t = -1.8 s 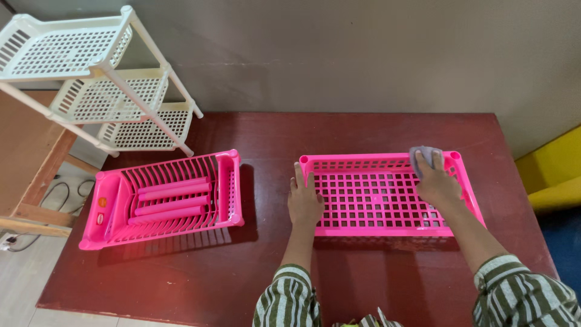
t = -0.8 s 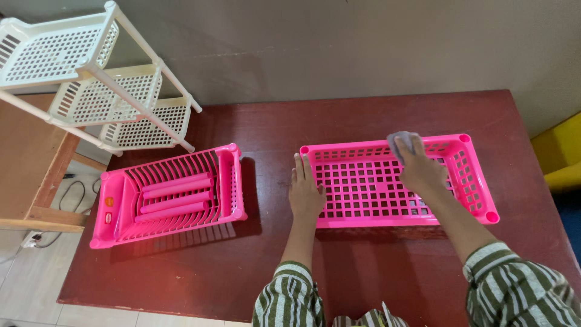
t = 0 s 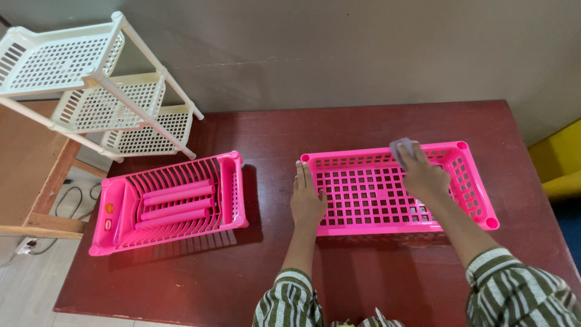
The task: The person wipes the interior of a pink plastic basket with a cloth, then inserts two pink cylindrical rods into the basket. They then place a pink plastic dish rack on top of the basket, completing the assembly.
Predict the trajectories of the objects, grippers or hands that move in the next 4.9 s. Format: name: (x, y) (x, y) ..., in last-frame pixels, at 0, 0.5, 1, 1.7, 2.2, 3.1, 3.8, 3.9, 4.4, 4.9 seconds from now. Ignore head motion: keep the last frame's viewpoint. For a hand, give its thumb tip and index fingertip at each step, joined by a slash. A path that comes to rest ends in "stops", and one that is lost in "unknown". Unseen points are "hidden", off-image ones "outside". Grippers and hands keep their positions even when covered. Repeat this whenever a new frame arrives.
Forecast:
small grey cloth: (402, 151) (372, 154) (453, 150) (493, 201) (482, 181) (494, 203) (488, 196) (489, 203) (479, 172) (487, 197)
left hand: (320, 191)/(302, 162) (321, 191)/(304, 162) (319, 192)/(303, 163) (312, 195)/(307, 161) (310, 198)/(306, 162) (312, 195)/(308, 161) stops
right hand: (412, 179)/(403, 145) (380, 186)/(367, 151) (450, 180)/(451, 141) (477, 213)/(496, 190) (472, 195)/(489, 174) (481, 217)/(502, 191) (483, 208)/(494, 185) (484, 216)/(497, 192) (476, 187)/(487, 162) (482, 211)/(496, 186)

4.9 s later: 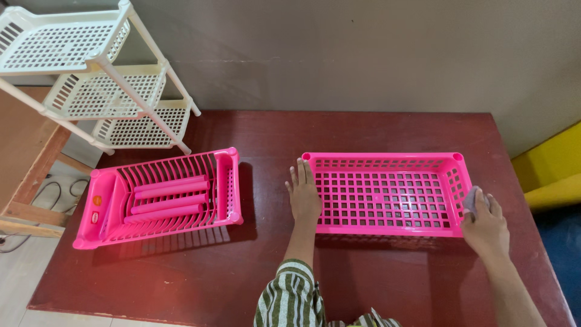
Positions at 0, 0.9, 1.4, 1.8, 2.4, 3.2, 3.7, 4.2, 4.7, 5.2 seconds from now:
small grey cloth: (473, 200) (455, 223) (461, 225) (389, 226) (443, 227) (451, 228) (361, 227) (335, 215) (359, 218) (335, 223)
left hand: (309, 192)/(304, 159) (336, 201)/(323, 178) (362, 236)/(346, 214) (361, 238)/(343, 225) (362, 239)/(341, 228) (365, 237)/(345, 227) (362, 249)/(356, 233) (335, 232)/(332, 210) (360, 231)/(366, 214) (333, 238)/(343, 216)
right hand: (468, 213)/(482, 189) (453, 250)/(456, 215) (459, 248)/(460, 214) (395, 257)/(379, 221) (436, 258)/(437, 218) (436, 252)/(445, 215) (368, 237)/(366, 216) (415, 220)/(414, 209) (399, 238)/(411, 225) (397, 246)/(411, 232)

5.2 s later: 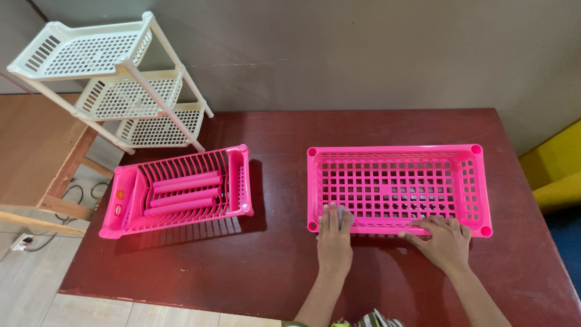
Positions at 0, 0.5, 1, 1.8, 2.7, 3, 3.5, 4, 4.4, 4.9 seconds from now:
small grey cloth: (340, 215) (323, 215) (357, 216) (320, 213) (316, 183) (320, 165) (318, 190) (320, 160) (319, 181) (320, 185)
left hand: (338, 230)/(347, 209) (323, 229)/(325, 208) (354, 234)/(357, 211) (315, 226)/(322, 204) (318, 193)/(317, 175) (322, 170)/(321, 154) (317, 198)/(313, 182) (316, 174)/(315, 153) (316, 193)/(314, 174) (316, 201)/(314, 178)
right hand: (401, 239)/(414, 226) (403, 236)/(416, 224) (406, 233)/(420, 224) stops

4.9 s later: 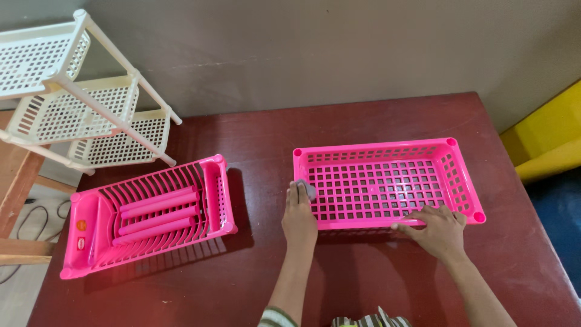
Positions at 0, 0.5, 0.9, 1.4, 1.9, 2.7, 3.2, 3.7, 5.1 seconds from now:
small grey cloth: (306, 191) (304, 159) (306, 198) (303, 156) (305, 207) (304, 190) (303, 163) (305, 199) (304, 162)
left hand: (303, 208)/(299, 184) (303, 177)/(298, 151) (303, 215)/(298, 193) (300, 168)/(298, 146) (304, 220)/(295, 201) (305, 212)/(297, 184) (301, 180)/(296, 152) (307, 219)/(297, 194) (304, 180)/(295, 153)

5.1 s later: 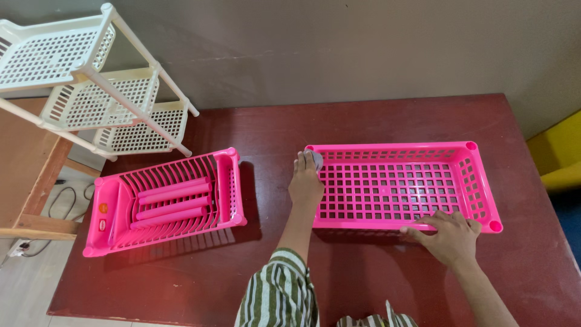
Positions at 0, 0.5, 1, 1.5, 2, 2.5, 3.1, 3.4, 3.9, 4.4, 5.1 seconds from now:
small grey cloth: (314, 160) (314, 204) (313, 155) (314, 196) (315, 184) (356, 214) (448, 206) (396, 216) (469, 217) (393, 219) (389, 222)
left hand: (315, 177)/(306, 151) (315, 221)/(305, 195) (315, 173)/(306, 146) (316, 213)/(305, 187) (316, 202)/(307, 177) (351, 233)/(347, 203) (363, 213)/(353, 203) (348, 222)/(334, 218) stops
right hand: (403, 236)/(419, 225) (404, 234)/(421, 224) (404, 234)/(420, 224) (405, 234)/(421, 223) (405, 235)/(422, 225) (406, 235)/(421, 223) (441, 218)/(453, 191) (392, 231)/(397, 204) (459, 229)/(466, 209) (393, 235)/(396, 213) (386, 240)/(380, 219)

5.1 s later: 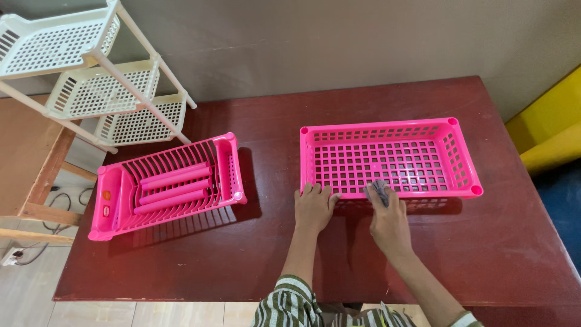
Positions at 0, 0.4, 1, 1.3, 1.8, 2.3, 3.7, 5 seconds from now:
small grey cloth: (379, 192) (463, 189) (438, 189) (459, 190) (441, 189) (364, 196) (424, 194) (383, 201)
right hand: (377, 209)/(370, 189) (457, 206)/(458, 182) (434, 207)/(434, 183) (446, 210)/(451, 181) (440, 206)/(432, 183) (370, 222)/(357, 191) (417, 215)/(418, 186) (383, 220)/(374, 196)

